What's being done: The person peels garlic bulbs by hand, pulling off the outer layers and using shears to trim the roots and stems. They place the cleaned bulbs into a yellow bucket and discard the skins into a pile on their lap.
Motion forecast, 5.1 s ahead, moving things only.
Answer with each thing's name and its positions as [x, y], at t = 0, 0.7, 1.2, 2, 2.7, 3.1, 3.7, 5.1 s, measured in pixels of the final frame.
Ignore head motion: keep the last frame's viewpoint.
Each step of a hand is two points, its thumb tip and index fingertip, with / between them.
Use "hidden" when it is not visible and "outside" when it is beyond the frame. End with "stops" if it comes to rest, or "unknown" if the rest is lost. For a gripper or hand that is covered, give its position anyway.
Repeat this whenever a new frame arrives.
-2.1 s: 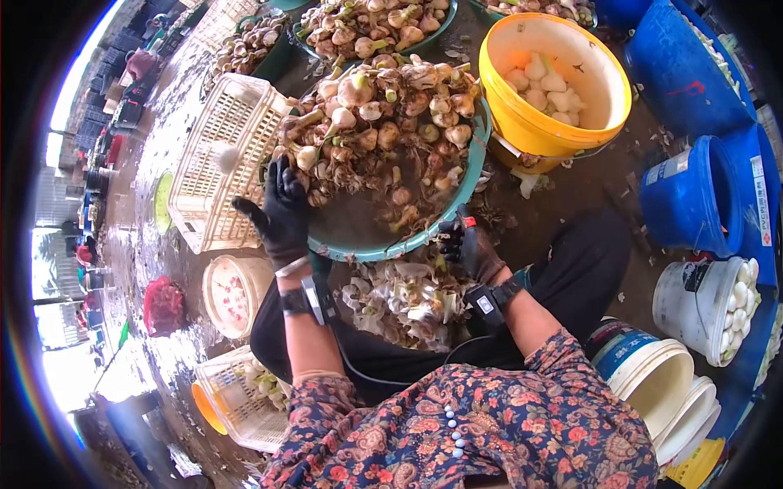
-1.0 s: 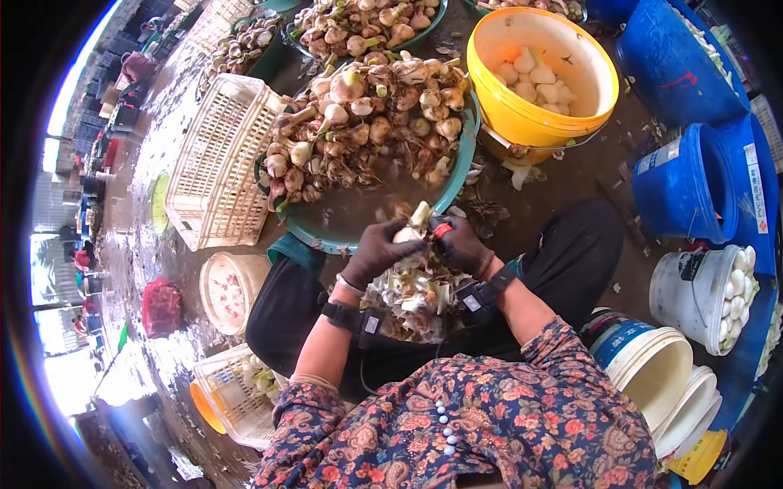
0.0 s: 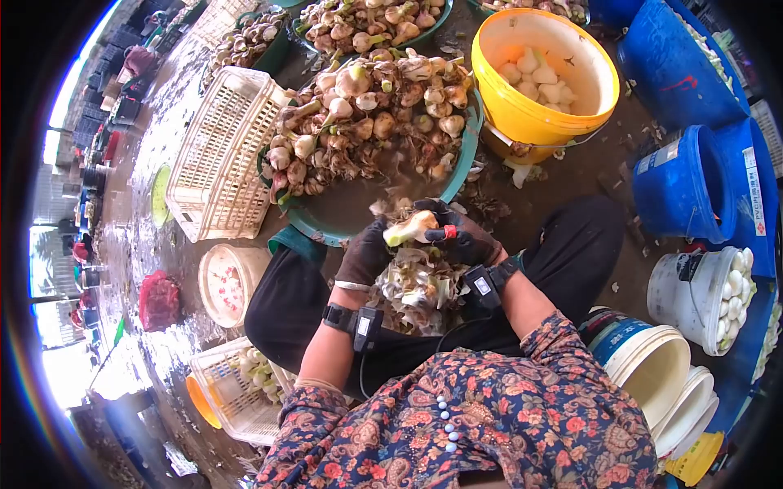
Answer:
small cutting tool with red band: [444, 232] [424, 235] [448, 231] [420, 261] [435, 255] [473, 204] [467, 210] [462, 209]
garlic bulb with thick stem: [416, 226] [416, 236] [422, 239] [387, 243] [414, 249] [445, 216] [444, 223] [443, 227]
left hand: [401, 240]/[400, 228] [430, 261]/[422, 248] [425, 264]/[423, 235] [382, 250]/[392, 243] [386, 264]/[401, 256] [410, 325]/[400, 314] [423, 284]/[420, 276] [436, 301]/[427, 297]
right hand: [428, 229]/[416, 207] [421, 234]/[430, 238] [439, 225]/[420, 245] [413, 254]/[405, 244] [425, 250]/[420, 229] [466, 194]/[453, 203] [452, 201]/[448, 213] [441, 223]/[439, 218]

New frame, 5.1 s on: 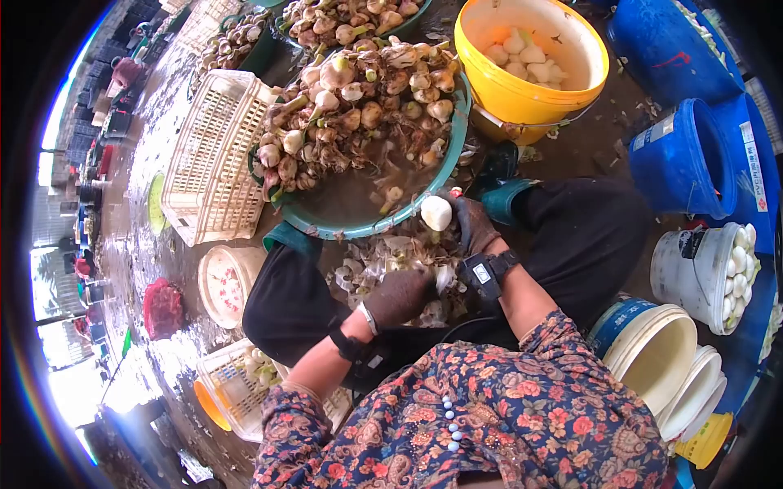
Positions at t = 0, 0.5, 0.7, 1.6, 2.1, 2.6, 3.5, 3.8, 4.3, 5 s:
small cutting tool with red band: [454, 193] [535, 143] [441, 194] [434, 214] [439, 220] [425, 234] [440, 208] [443, 208] [438, 209] [435, 208]
garlic bulb with thick stem: [436, 213] [462, 38] hidden hidden hidden hidden hidden hidden hidden hidden
small garlic bulb with green stem: hidden hidden [411, 189] [410, 222] [410, 230] [412, 226] [416, 221] [420, 224] [426, 225] [429, 226]
left hand: [432, 288]/[424, 285] [397, 203]/[382, 201] [409, 198]/[401, 188] [423, 232]/[422, 215] [424, 246]/[419, 219] [410, 233]/[407, 218] [400, 224]/[403, 220] [410, 231]/[410, 227] [418, 236]/[412, 225] [419, 235]/[414, 222]
right hand: [433, 209]/[431, 203] [512, 125]/[484, 134] [436, 184]/[432, 197] [422, 210]/[420, 209] [421, 214]/[421, 223] [414, 232]/[410, 223] [428, 197]/[415, 199] [432, 199]/[415, 199] [423, 206]/[425, 204] [423, 201]/[426, 206]

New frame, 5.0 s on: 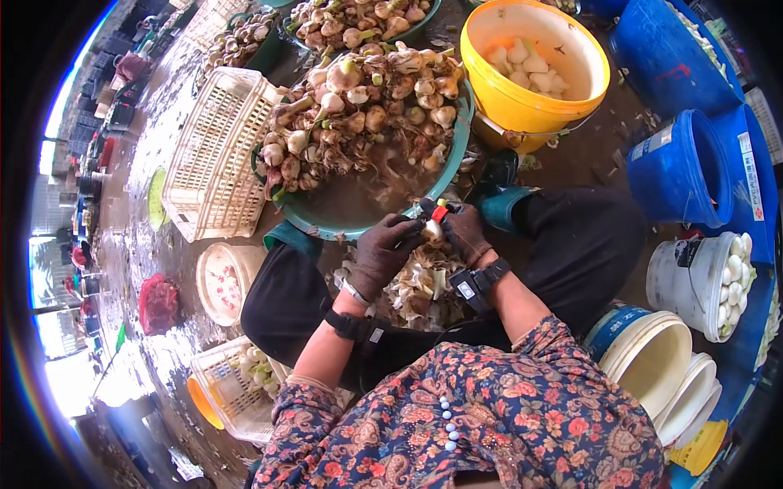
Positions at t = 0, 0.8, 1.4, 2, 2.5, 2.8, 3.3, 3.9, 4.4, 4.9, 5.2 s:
small cutting tool with red band: [437, 211] [434, 219] [431, 223] [443, 209] [456, 195] [465, 190] [440, 203] [438, 213] [430, 236] [465, 194] [437, 207]
small garlic bulb with green stem: [431, 229] [411, 227] [410, 230] [414, 219] hidden hidden hidden hidden hidden hidden hidden
round garlic bulb: hidden hidden hidden hidden hidden hidden [421, 210] [412, 220] [403, 220] [440, 202] [416, 212]
left hand: [421, 237]/[416, 225] [408, 229]/[412, 219] [399, 224]/[413, 218] [416, 241]/[399, 213] [356, 129]/[358, 125] [441, 162]/[434, 155] [435, 221]/[421, 195] [419, 227]/[410, 203] [395, 222]/[394, 207] [418, 308]/[413, 295] [411, 227]/[405, 211]
right hand: [425, 204]/[428, 209] [423, 211]/[420, 219] [421, 214]/[410, 203] [435, 201]/[422, 196] [452, 182]/[438, 194] [459, 176]/[449, 188] [433, 193]/[431, 203] [428, 203]/[424, 221] [414, 237]/[410, 208] [454, 180]/[435, 188] [429, 197]/[427, 198]

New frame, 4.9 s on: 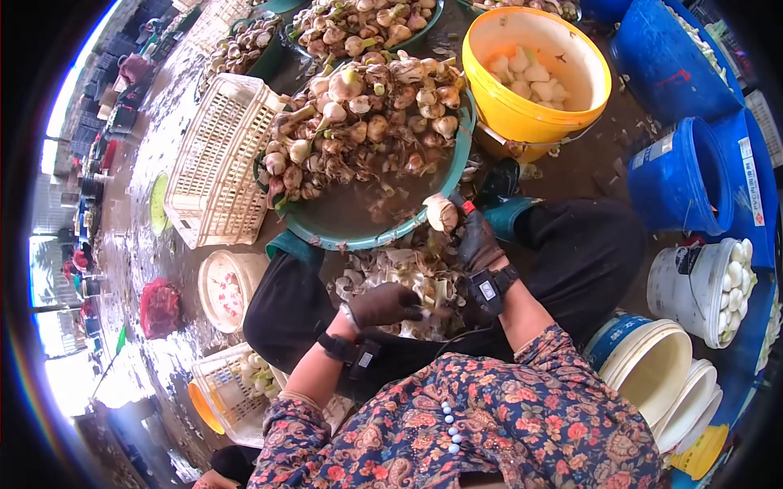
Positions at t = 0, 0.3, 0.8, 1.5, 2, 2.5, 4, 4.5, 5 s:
small cutting tool with red band: [466, 207] [439, 219] [460, 209] [469, 192] [438, 215] [446, 221] [463, 214] [439, 222] [456, 204]
round garlic bulb: [442, 214] [418, 224] [436, 215] hidden hidden hidden hidden hidden hidden
small garlic bulb: hidden hidden hidden hidden [418, 219] [416, 226] [436, 195] [394, 221] hidden
large garlic bulb: hidden hidden hidden hidden [428, 161] [428, 161] [428, 161] [428, 161] [424, 176]
left hand: [420, 319]/[415, 306] [413, 239]/[407, 223] [404, 273]/[391, 249] [430, 160]/[413, 168] [430, 236]/[422, 215] [414, 228]/[423, 221] [376, 255]/[366, 233] [404, 230]/[402, 217] [430, 171]/[435, 150]
right hand: [456, 192]/[437, 200] [431, 209]/[429, 210] [448, 207]/[433, 208] [466, 179]/[450, 193] [429, 206]/[429, 204] [436, 220]/[425, 220] [452, 208]/[439, 208] [431, 212]/[424, 234] [452, 190]/[438, 201]

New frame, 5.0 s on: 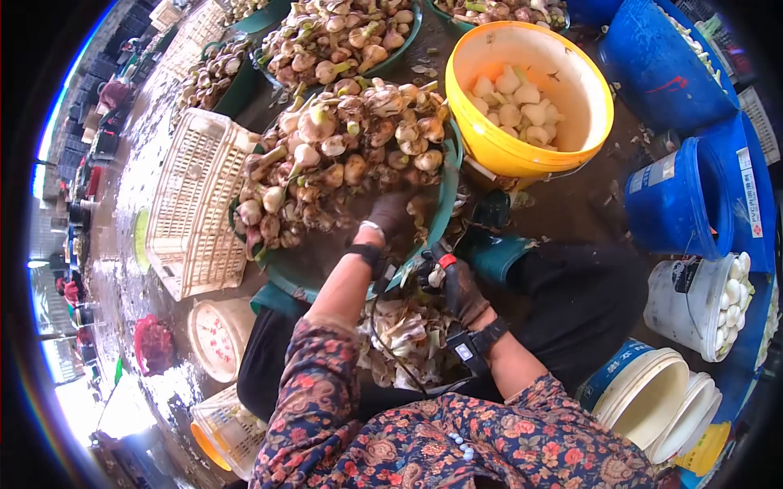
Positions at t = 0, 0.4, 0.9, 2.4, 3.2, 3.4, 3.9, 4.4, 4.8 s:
small cutting tool with red band: [444, 258] [435, 260] [432, 281] [456, 262] [520, 225] [439, 255] [425, 273] [434, 268] [419, 282]
large garlic bulb: [408, 234] [405, 250] [401, 287] [426, 259] [546, 80] [554, 108] stops
garlic bulb with long stem: hidden hidden hidden hidden hidden [413, 224] [404, 286] [405, 277] [412, 293]
left hand: [415, 216]/[419, 191] [407, 251]/[407, 238] [391, 304]/[395, 283] [365, 320]/[369, 307] [420, 199]/[397, 186] [420, 218]/[411, 211] [423, 302]/[402, 270] [392, 295]/[403, 279] [428, 319]/[426, 293]
right hand: [439, 245]/[425, 255] [426, 247]/[426, 251] [418, 275]/[419, 282] [449, 255]/[429, 253] [507, 205]/[476, 202] [433, 239]/[439, 227] [415, 268]/[423, 268] [423, 261]/[412, 263] [414, 283]/[423, 274]

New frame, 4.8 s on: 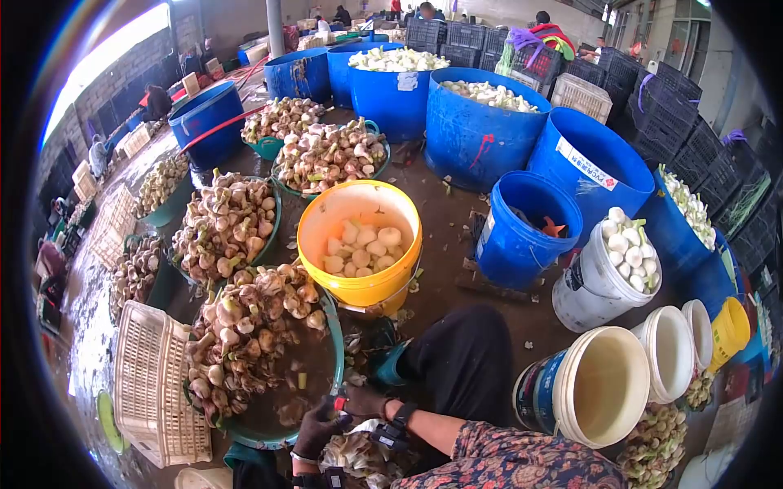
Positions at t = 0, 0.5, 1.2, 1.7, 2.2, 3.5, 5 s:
small cutting tool with red band: [339, 402] [337, 422] [351, 374] [349, 353] [343, 374] [341, 379] [339, 405]
garlic bulb with long stem: [333, 408] [316, 410] [337, 390] [320, 227] hidden hidden hidden
slim brownish garlic bulb: hidden hidden hidden hidden hidden [319, 377] [327, 412]
left hand: [346, 417]/[338, 403] [316, 425]/[303, 407] [340, 452]/[328, 454] [307, 380]/[297, 383] [299, 400]/[290, 395] [326, 388]/[322, 384] [330, 416]/[330, 412]
right hand: [333, 403]/[341, 397] [326, 425]/[310, 408] [340, 373]/[333, 384] [346, 340]/[333, 353] [331, 367]/[336, 378] [330, 373]/[332, 380] [332, 405]/[337, 402]

